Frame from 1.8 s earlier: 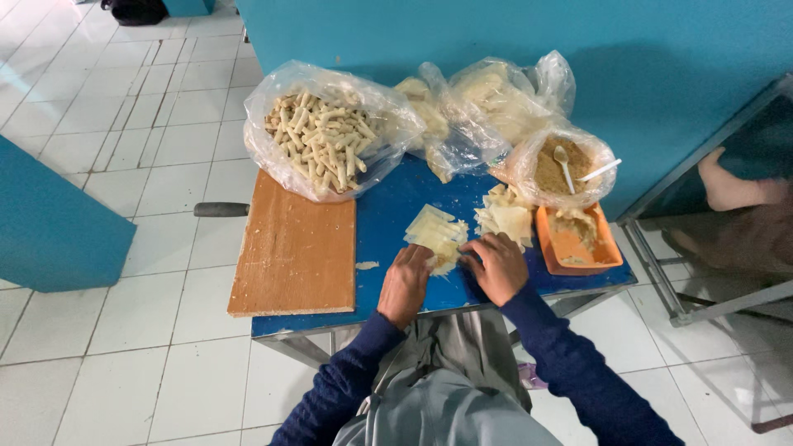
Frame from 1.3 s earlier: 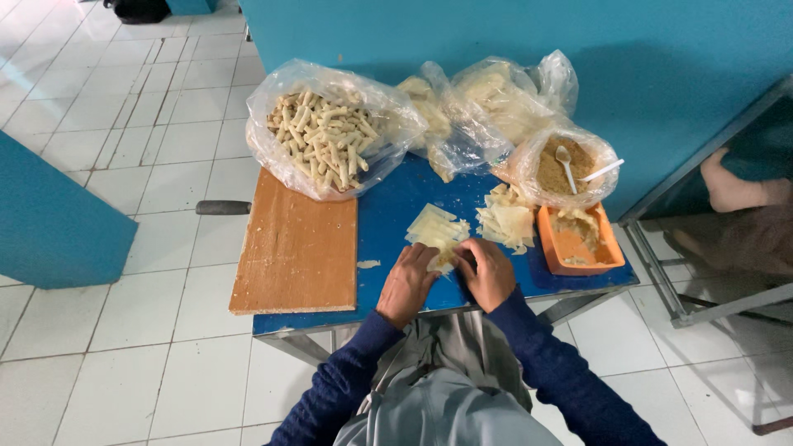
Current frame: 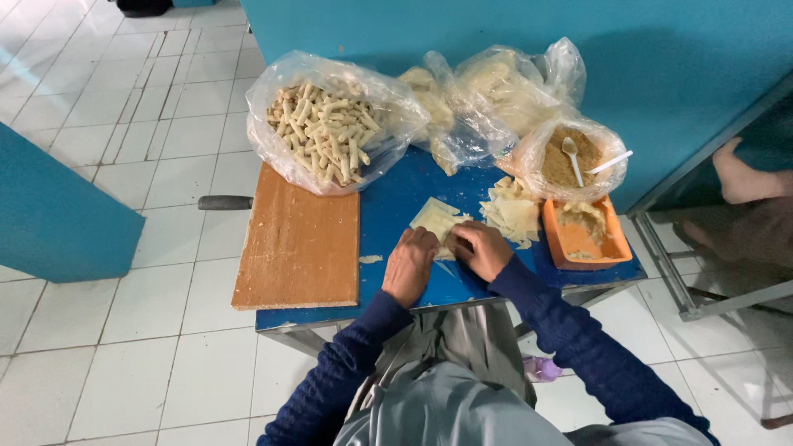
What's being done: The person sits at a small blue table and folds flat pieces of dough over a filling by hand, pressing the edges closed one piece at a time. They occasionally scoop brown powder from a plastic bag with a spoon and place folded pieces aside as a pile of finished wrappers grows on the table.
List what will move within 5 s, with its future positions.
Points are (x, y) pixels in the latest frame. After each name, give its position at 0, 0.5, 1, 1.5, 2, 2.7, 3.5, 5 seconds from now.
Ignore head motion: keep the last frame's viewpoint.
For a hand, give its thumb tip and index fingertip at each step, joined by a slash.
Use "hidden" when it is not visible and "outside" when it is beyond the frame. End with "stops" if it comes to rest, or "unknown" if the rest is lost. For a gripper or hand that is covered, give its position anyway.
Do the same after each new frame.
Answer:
left hand: (435, 249)/(435, 247) (430, 247)/(434, 246) (437, 253)/(434, 245) (433, 248)/(431, 245) (432, 246)/(431, 241) (427, 247)/(428, 236) (419, 264)/(428, 245) (427, 262)/(430, 245)
right hand: (453, 248)/(455, 241) (452, 255)/(446, 243) (446, 243)/(445, 241) (447, 245)/(448, 240) (443, 251)/(446, 242) (452, 242)/(441, 231) (441, 231)/(428, 219) (574, 152)/(576, 156)

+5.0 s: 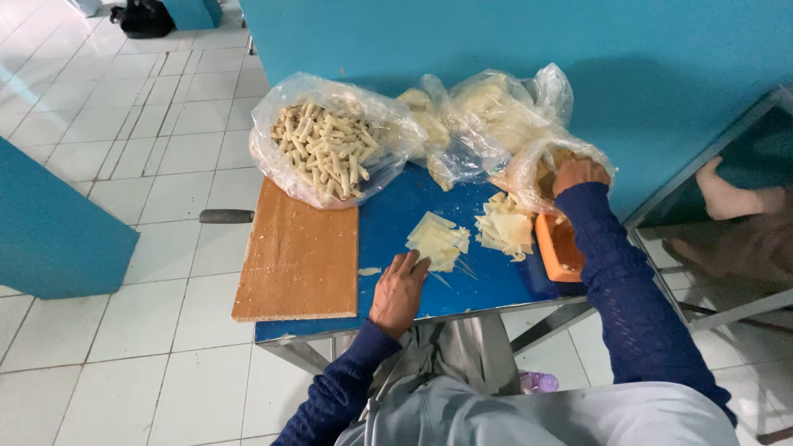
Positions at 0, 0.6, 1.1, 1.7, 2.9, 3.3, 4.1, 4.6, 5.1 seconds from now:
small white plastic spoon: hidden (549, 182) (564, 187) (568, 190) (449, 250) (453, 256) (548, 192) stops
left hand: (424, 276)/(427, 260) (421, 277)/(424, 261) (418, 277)/(422, 260) (413, 267)/(405, 255) (414, 262)/(411, 257) (424, 257)/(418, 249) (443, 268)/(444, 248) stops
right hand: (564, 170)/(567, 173) (558, 186)/(560, 181) (578, 192)/(579, 186) (586, 194)/(585, 190) (467, 251)/(465, 246) (481, 260)/(471, 253) (464, 251)/(462, 242) (460, 253)/(459, 245) (470, 253)/(455, 243)

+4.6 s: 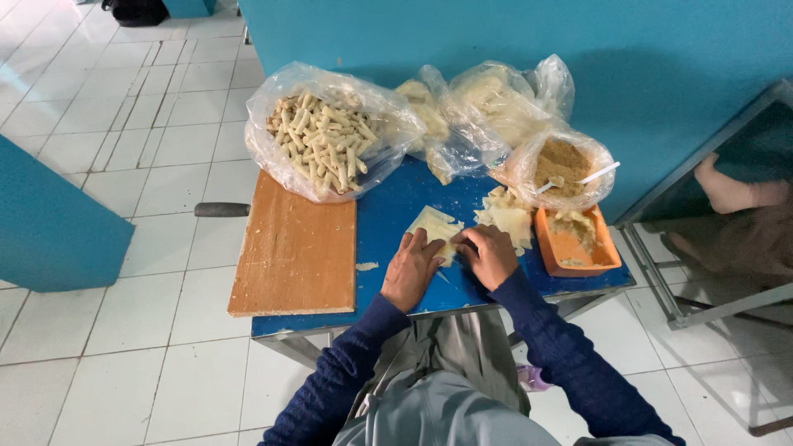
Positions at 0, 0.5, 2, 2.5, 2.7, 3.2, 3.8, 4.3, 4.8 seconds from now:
left hand: (441, 261)/(443, 241) (440, 265)/(443, 240) (424, 248)/(429, 245) (425, 252)/(426, 245) (427, 252)/(425, 245) (419, 247)/(424, 243) (425, 252)/(428, 242) (423, 247)/(424, 240) (421, 244)/(423, 239)
right hand: (458, 247)/(458, 239) (469, 248)/(453, 237) (446, 256)/(442, 240) (437, 247)/(436, 238) (433, 238)/(432, 235) (438, 252)/(438, 238) (430, 241)/(432, 234) (434, 243)/(437, 234) (438, 240)/(435, 230)

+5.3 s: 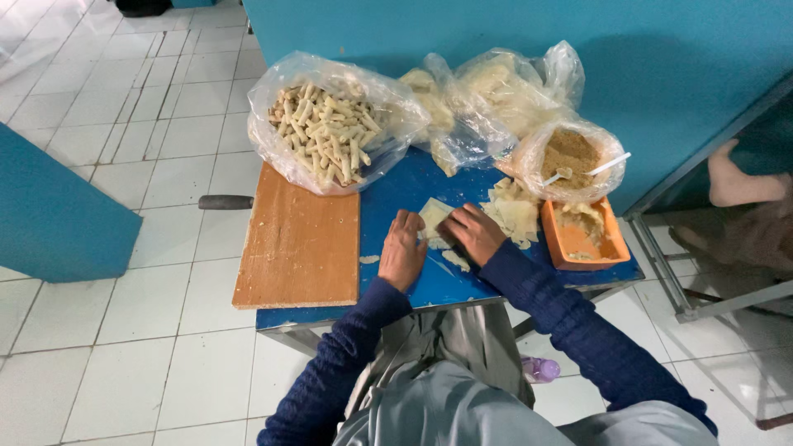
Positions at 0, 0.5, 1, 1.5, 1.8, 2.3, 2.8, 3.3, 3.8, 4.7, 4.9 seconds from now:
small white plastic spoon: (555, 177) (555, 177) (555, 177) (555, 177) (555, 177) (555, 177) (552, 179) (564, 179) (575, 179) (565, 183) (576, 176)
thin pale dough wrapper: (432, 230) (437, 233) (444, 231) (443, 223) (442, 224) (418, 153) hidden hidden hidden hidden hidden
left hand: (424, 243)/(421, 227) (422, 243)/(424, 230) (436, 233)/(437, 226) (431, 254)/(439, 237) (427, 257)/(437, 237) (428, 258)/(439, 236) (431, 256)/(437, 237) (430, 256)/(437, 237) (420, 248)/(417, 234) (420, 240)/(416, 235) (423, 242)/(417, 228)
right hand: (456, 232)/(446, 224) (455, 242)/(451, 234) (470, 240)/(460, 227) (467, 229)/(447, 207) (461, 227)/(444, 218) (452, 159)/(434, 150) (553, 176)/(546, 172) (565, 174)/(559, 170) (594, 189)/(592, 182) (588, 187)/(582, 182) (602, 183)/(595, 176)

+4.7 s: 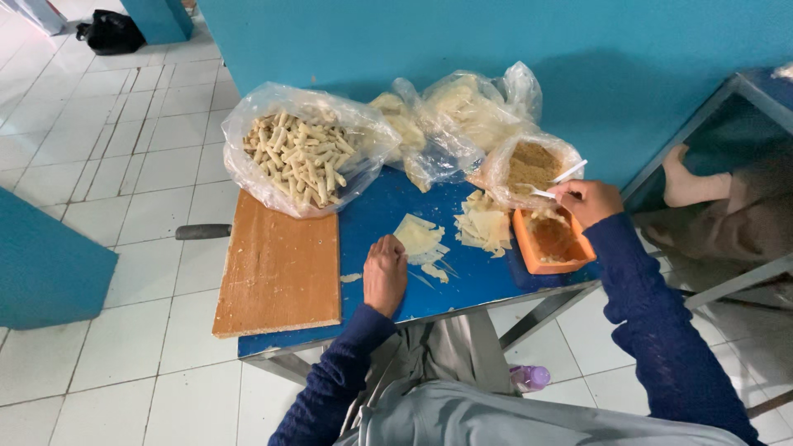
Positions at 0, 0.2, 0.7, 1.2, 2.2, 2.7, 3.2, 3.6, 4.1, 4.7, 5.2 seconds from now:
small white plastic spoon: (537, 192) (546, 185) (440, 240) (438, 248) (546, 186) stops
left hand: (403, 256)/(398, 252) (405, 258)/(399, 245) (407, 256)/(396, 237) (408, 251)/(401, 233) (421, 264)/(412, 242) (422, 268)/(414, 245) (420, 265)/(418, 251) (412, 244)/(413, 243) stops
right hand: (558, 194)/(552, 190) (570, 190)/(563, 183) (466, 240)/(459, 235) (465, 246)/(455, 240) (448, 254)/(451, 244) (446, 252)/(436, 241) (433, 245)/(435, 243) (430, 247)/(428, 243) (427, 252)/(427, 242) (425, 248)/(425, 239) (429, 242)/(430, 234)

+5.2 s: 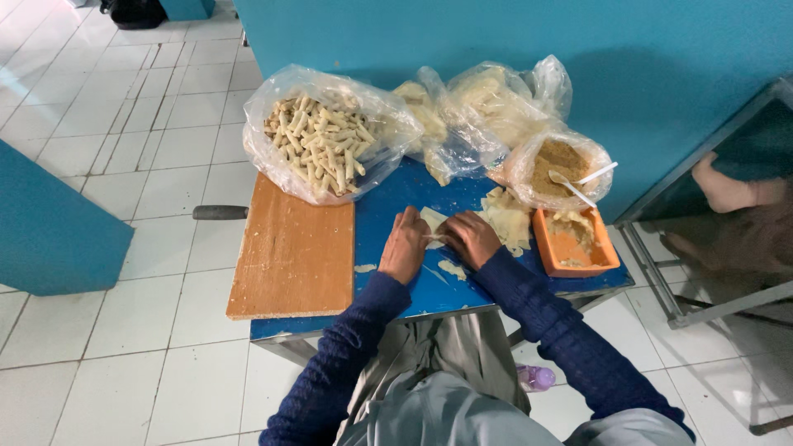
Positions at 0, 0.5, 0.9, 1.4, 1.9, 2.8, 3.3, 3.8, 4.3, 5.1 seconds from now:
small white plastic spoon: (569, 186) (569, 186) (569, 186) (569, 186) (569, 186) (569, 186) (566, 193) (563, 190) (466, 239) (491, 220)
thin pale dough wrapper: (434, 237) (434, 232) (430, 226) (435, 222) (447, 221) hidden hidden hidden hidden hidden
ragged pale dough wrapper: hidden hidden hidden (431, 233) (431, 233) (431, 233) (444, 227) (428, 267) stops
left hand: (428, 238)/(427, 233) (429, 235)/(427, 227) (424, 231)/(426, 221) (417, 251)/(422, 239) (417, 242)/(414, 225) (410, 236)/(407, 234) (438, 217)/(434, 215) (403, 263)/(399, 258) (403, 283)/(391, 257) (396, 275)/(396, 269)
right hand: (442, 236)/(444, 228) (453, 236)/(443, 226) (457, 233)/(444, 222) (432, 221)/(429, 216) (456, 221)/(444, 216) (559, 150)/(554, 147) (577, 201)/(576, 192) (582, 195)/(576, 189) (492, 246)/(480, 238) (520, 241)/(510, 229)

